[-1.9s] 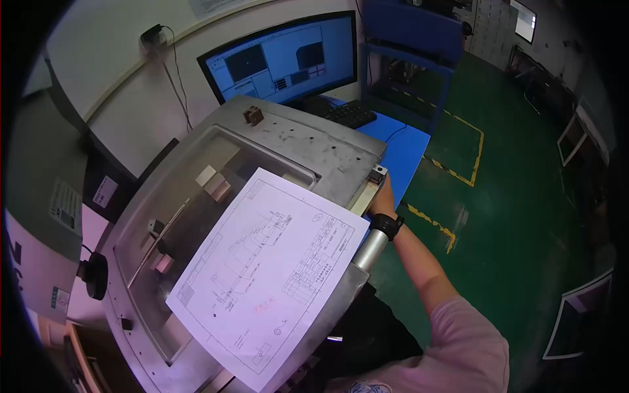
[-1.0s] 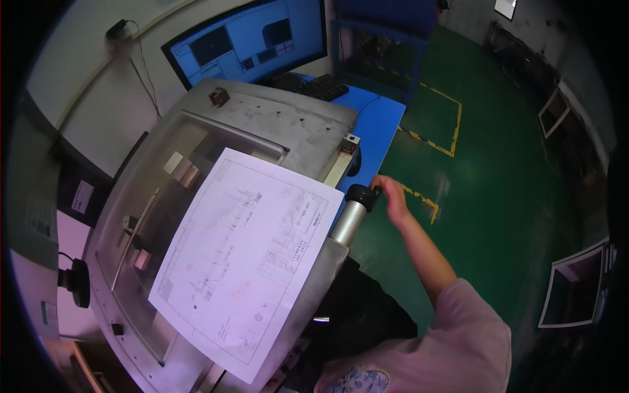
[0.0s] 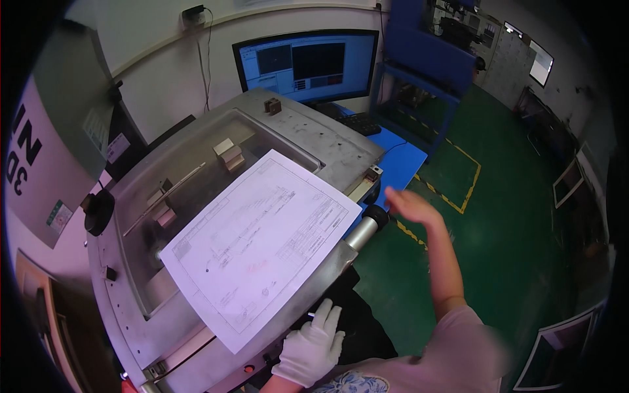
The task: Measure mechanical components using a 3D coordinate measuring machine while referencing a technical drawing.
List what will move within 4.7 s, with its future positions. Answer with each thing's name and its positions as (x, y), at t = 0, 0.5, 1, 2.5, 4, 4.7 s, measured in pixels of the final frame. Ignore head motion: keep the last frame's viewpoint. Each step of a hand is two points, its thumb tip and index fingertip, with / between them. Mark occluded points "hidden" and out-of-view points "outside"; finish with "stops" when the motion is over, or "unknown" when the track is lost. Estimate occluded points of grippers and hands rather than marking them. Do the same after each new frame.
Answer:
metal measuring stage with glass plate: (228, 201) (227, 211) (224, 223) (214, 207) (232, 180) (232, 180)
black adjustment knob on silver shaft: (376, 216) (376, 216) (376, 216) hidden (413, 159) (414, 156)
left hand: (337, 335)/(334, 311) (328, 341)/(320, 327) (317, 359)/(309, 350) (314, 321)/(319, 329) (192, 357)/(168, 352) (194, 366)/(177, 353)
right hand: (387, 188)/(388, 207) (378, 150)/(379, 142) (384, 157)/(383, 149) (383, 152)/(374, 141) (399, 157)/(402, 173) (403, 152)/(402, 167)

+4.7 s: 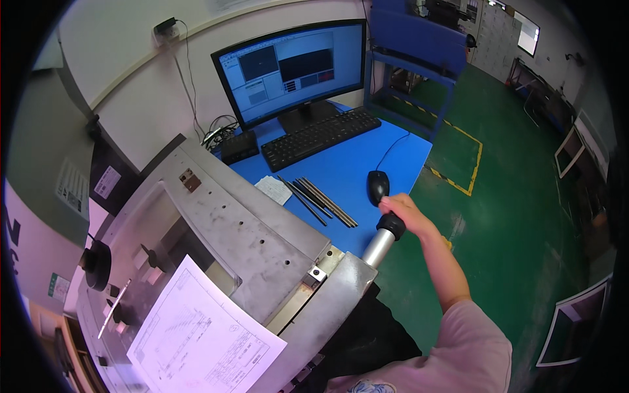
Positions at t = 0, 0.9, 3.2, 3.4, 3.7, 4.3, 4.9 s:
metal measuring stage with glass plate: (179, 273) (179, 273) (179, 273) (179, 273) (179, 273) (179, 273) (169, 312)
black adjustment knob on silver shaft: (391, 225) (389, 227) hidden hidden (390, 228) (395, 225) (409, 210)

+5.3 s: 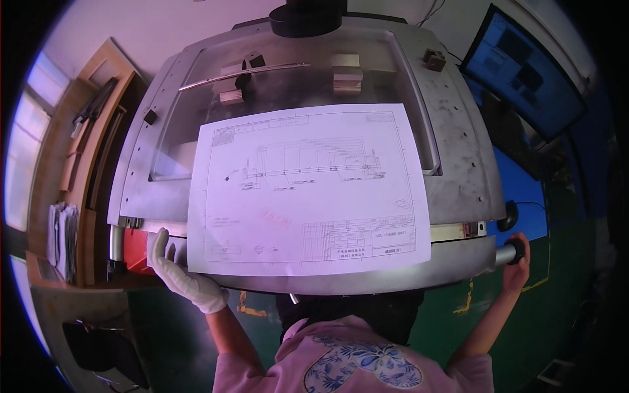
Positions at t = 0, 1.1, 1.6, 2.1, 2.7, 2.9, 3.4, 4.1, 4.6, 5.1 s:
left hand: (160, 263)/(163, 234) (165, 265)/(164, 236) (165, 260)/(166, 235) (166, 258)/(169, 235) (169, 264)/(173, 238) (168, 264)/(175, 238) stops

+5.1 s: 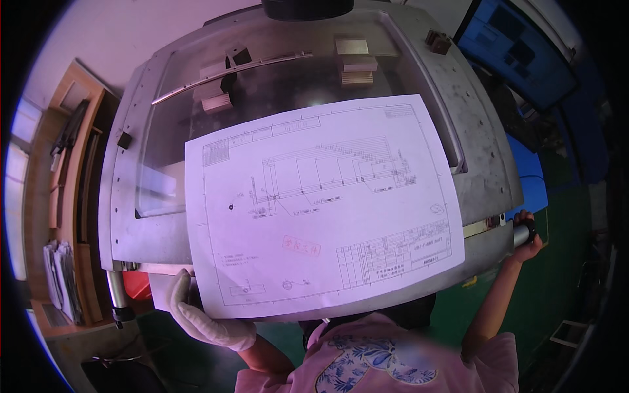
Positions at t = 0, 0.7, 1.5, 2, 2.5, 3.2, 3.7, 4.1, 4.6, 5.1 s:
metal measuring stage with glass plate: (293, 132) (281, 121) (286, 118) (292, 120) (309, 126) (309, 123) (284, 136) (284, 134) stops
left hand: (179, 312)/(183, 277) (186, 324)/(191, 289) (187, 321)/(192, 288) (187, 323)/(193, 287) (184, 315)/(182, 276) (183, 318)/(182, 282) (186, 317)/(194, 284) stops

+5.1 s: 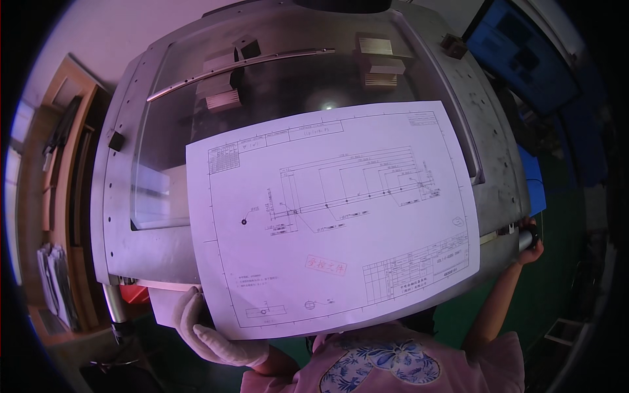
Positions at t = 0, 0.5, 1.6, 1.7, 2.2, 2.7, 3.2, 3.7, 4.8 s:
metal measuring stage with glass plate: (300, 135) (301, 135) (299, 130) (299, 130) (300, 127) (301, 127) (302, 126) (289, 128) (293, 131)

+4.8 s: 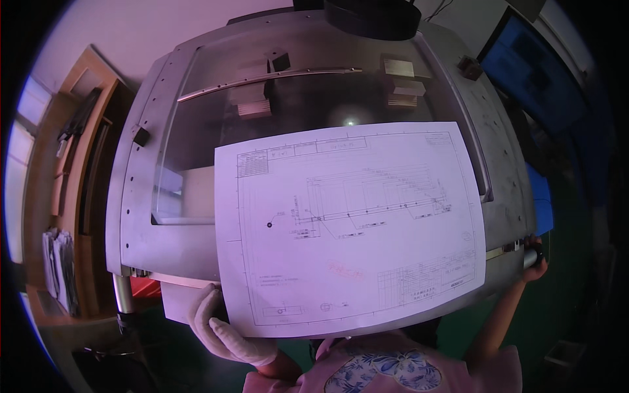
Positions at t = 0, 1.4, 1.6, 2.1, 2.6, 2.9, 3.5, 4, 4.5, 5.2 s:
metal measuring stage with glass plate: (319, 142) (353, 142) (354, 142) (355, 141) (353, 143) (353, 140) (446, 131) (457, 128) (456, 142) (456, 142)
black adjustment knob on silver shaft: (535, 254) hidden (533, 257) (533, 257) (533, 256) (533, 256) (530, 253) (522, 251) (515, 247) (518, 245)
left hand: (212, 327)/(216, 296) (206, 324)/(212, 290) (206, 324)/(212, 290) (204, 324)/(212, 292) (206, 324)/(212, 292) (204, 323)/(210, 292) (203, 316)/(211, 290) (199, 299)/(205, 280) (190, 288)/(189, 270) (187, 317)/(189, 284)

